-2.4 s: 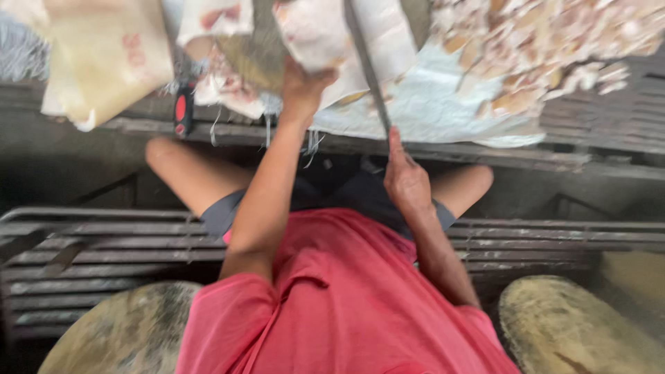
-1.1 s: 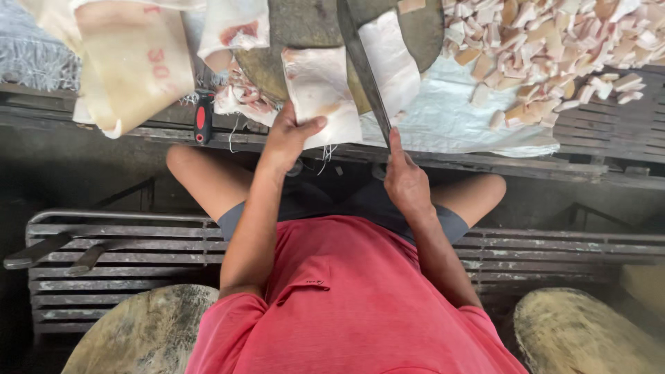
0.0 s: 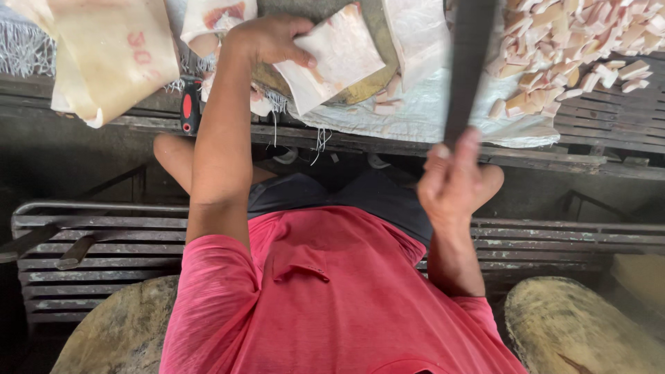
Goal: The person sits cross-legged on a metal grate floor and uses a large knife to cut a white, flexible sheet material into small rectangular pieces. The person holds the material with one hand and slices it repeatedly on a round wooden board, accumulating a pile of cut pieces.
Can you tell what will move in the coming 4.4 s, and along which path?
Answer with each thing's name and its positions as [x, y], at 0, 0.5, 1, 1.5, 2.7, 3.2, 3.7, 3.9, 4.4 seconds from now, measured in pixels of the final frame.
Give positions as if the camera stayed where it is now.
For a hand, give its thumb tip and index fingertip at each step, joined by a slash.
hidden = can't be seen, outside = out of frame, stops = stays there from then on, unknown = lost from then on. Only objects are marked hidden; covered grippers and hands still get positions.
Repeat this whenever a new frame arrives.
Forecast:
large knife: [467, 78] [380, 83] [428, 82] [372, 82] [401, 76] [366, 77] [345, 82] [388, 78] [439, 95]
white pork skin piece with brown stain: [330, 57] [330, 71] [321, 71] [313, 82] [332, 74] [329, 70] [327, 69] [336, 63] [375, 60]
left hand: [311, 66]/[310, 39] [314, 71]/[312, 41] [306, 69]/[311, 50] [298, 71]/[297, 51] [313, 59]/[305, 44] [302, 55]/[304, 45] [299, 73]/[282, 56] [344, 82]/[322, 60] [330, 54]/[392, 13]
right hand: [443, 154]/[474, 133] [401, 149]/[408, 111] [421, 151]/[446, 123] [392, 152]/[398, 118] [408, 144]/[420, 106] [386, 153]/[390, 121] [375, 163]/[375, 129] [401, 148]/[412, 113] [427, 154]/[449, 124]

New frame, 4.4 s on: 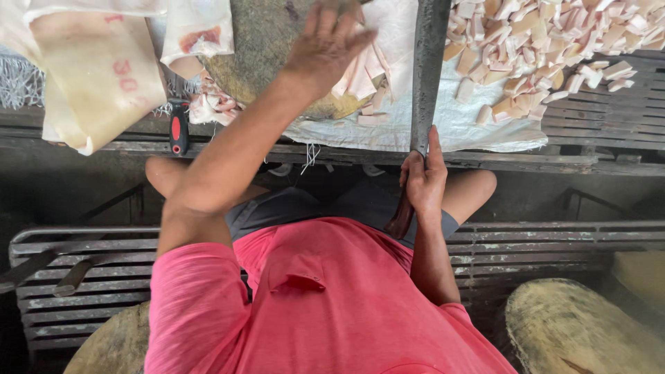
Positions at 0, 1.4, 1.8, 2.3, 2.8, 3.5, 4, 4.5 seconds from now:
large knife: [424, 99] [427, 87] [451, 98] [393, 89] [362, 84] [372, 86] [343, 92] [369, 98]
white pork skin piece with brown stain: [359, 68] outside outside hidden hidden hidden hidden hidden
white rectangular pork skin piece: [396, 47] [396, 47] [415, 45] [324, 70] [314, 78] [309, 83] [308, 90] [309, 84]
left hand: [314, 64]/[372, 21] [377, 10]/outside [404, 27]/[394, 1] [306, 78]/[291, 56] [304, 89]/[289, 64] [297, 85]/[282, 66] [301, 86]/[288, 69] [293, 97]/[280, 74]
right hand: [416, 158]/[436, 127] [410, 152]/[433, 122] [428, 157]/[454, 130] [398, 152]/[413, 120] [391, 161]/[395, 129] [394, 154]/[401, 116] [378, 161]/[379, 129] [382, 167]/[396, 141]

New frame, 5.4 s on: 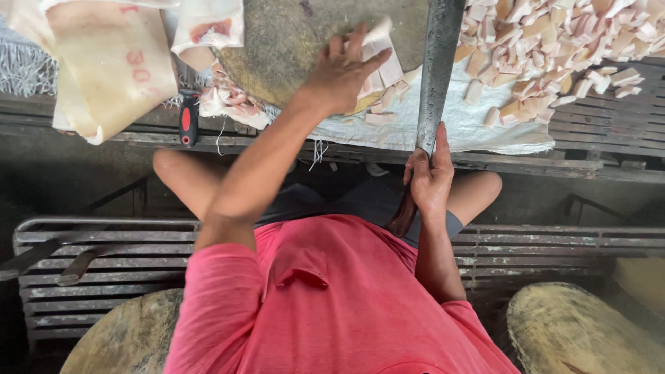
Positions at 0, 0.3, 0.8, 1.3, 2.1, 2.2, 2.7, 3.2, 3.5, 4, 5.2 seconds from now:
large knife: [433, 93] [441, 90] [429, 86] [427, 86] [457, 76] [368, 82] [364, 82] [351, 91] [351, 98] [426, 83] [447, 87]
white rectangular pork skin piece: [378, 60] [375, 76] [355, 38] outside hidden hidden hidden hidden hidden hidden hidden
pork skin strip: hidden hidden hidden hidden hidden hidden hidden hidden hidden outside [347, 87]
right hand: [421, 156]/[446, 123] [424, 158]/[450, 128] [417, 152]/[439, 120] [411, 154]/[435, 119] [414, 160]/[440, 138] [395, 161]/[406, 131] [391, 162]/[399, 131] [383, 168]/[386, 136] [385, 181]/[391, 148] [423, 154]/[439, 127] [423, 163]/[444, 140]

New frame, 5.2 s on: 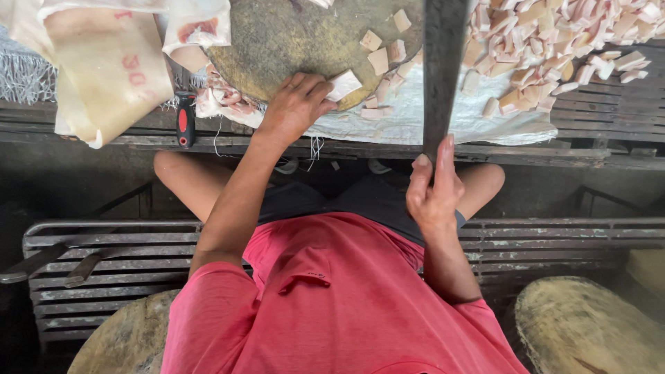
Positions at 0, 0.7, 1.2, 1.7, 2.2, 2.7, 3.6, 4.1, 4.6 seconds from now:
large knife: [441, 83] [350, 96] [361, 108] [419, 91] [416, 81] [391, 84] [419, 83] [366, 91] [346, 104]
pork skin strip: [342, 86] [332, 92] [358, 65] hidden hidden hidden hidden hidden hidden
pork skin strip: hidden hidden outside [326, 6] [319, 44] [367, 57] stops
pork skin strip: hidden hidden hidden hidden [305, 25] [297, 69] outside [302, 67] [303, 60]
left hand: [332, 109]/[328, 88] [322, 105]/[316, 85] outside [310, 27]/[307, 4] [299, 41]/[292, 31] [306, 90]/[298, 62] [381, 15]/[371, 8] [324, 75]/[305, 54] [311, 70]/[307, 67]
right hand: [418, 161]/[438, 137] [384, 170]/[385, 137] [394, 174]/[397, 143] [421, 149]/[435, 119] [414, 149]/[430, 116] [398, 157]/[412, 125] [416, 155]/[433, 124] [386, 160]/[394, 126] [383, 173]/[383, 144]

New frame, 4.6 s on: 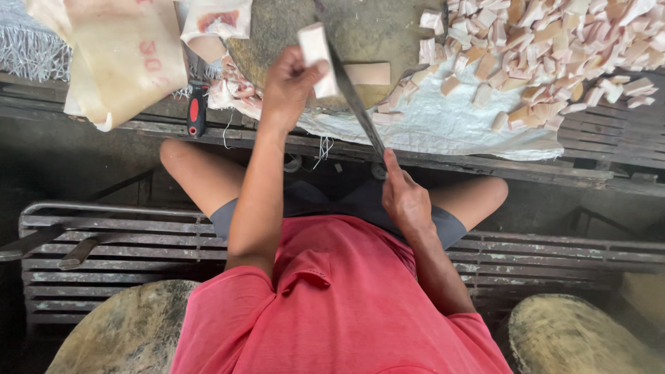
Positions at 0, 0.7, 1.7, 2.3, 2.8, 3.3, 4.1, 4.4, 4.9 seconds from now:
large knife: [356, 106] [404, 82] [354, 98] [464, 96] [368, 96] [431, 84] [368, 91] [381, 86] [352, 105]
pork skin strip: [364, 74] [344, 83] [329, 91] hidden hidden hidden hidden hidden hidden
pork skin strip: [317, 59] hidden [402, 48] [410, 37] [311, 42] [357, 83] [347, 88] [346, 88] [356, 76]
left hand: [324, 70]/[319, 66] [329, 104]/[330, 72] [327, 104]/[317, 76] [394, 33]/[404, 24] [300, 48]/[303, 37] [339, 108]/[337, 78] [336, 106]/[336, 87] [334, 105]/[330, 85] outside
right hand: [389, 176]/[391, 147] [409, 161]/[421, 136] [387, 173]/[390, 139] [440, 171]/[465, 140] [394, 170]/[400, 141] [429, 156]/[446, 126] [396, 168]/[401, 138] [400, 175]/[402, 147] [390, 177]/[393, 147]

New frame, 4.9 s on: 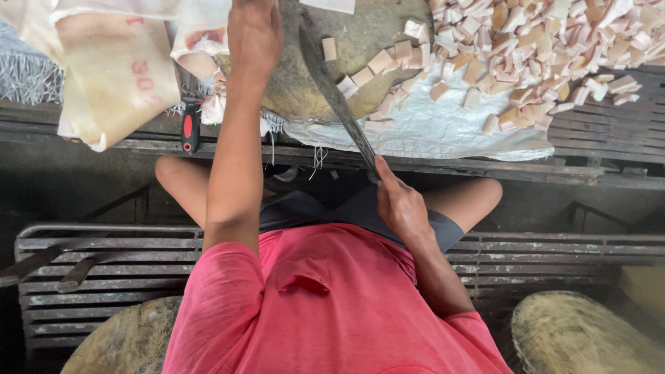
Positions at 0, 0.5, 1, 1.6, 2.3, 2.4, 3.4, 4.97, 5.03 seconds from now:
large knife: [345, 114] [444, 98] [477, 97] [365, 100] [383, 105] [361, 114] [434, 96] [422, 98] [411, 92]
pork skin strip: [328, 4] [347, 17] [352, 86] [344, 92] [333, 99] [333, 99] hidden hidden hidden
pork skin strip: hidden hidden hidden hidden hidden hidden [330, 102] [345, 91] [345, 92]
left hand: [277, 10]/[275, 3] [339, 40]/[341, 14] [336, 110]/[336, 83] [332, 111]/[330, 92] [288, 53]/[284, 26] [275, 24]/outside [323, 97]/[321, 84] [333, 96]/[326, 84] [332, 95]/[324, 82]
right hand: [385, 182]/[387, 153] [439, 161]/[455, 134] [438, 172]/[466, 149] [398, 176]/[402, 147] [395, 183]/[407, 152] [392, 194]/[401, 163] [430, 168]/[451, 137] [413, 175]/[429, 150] [408, 175]/[421, 151]

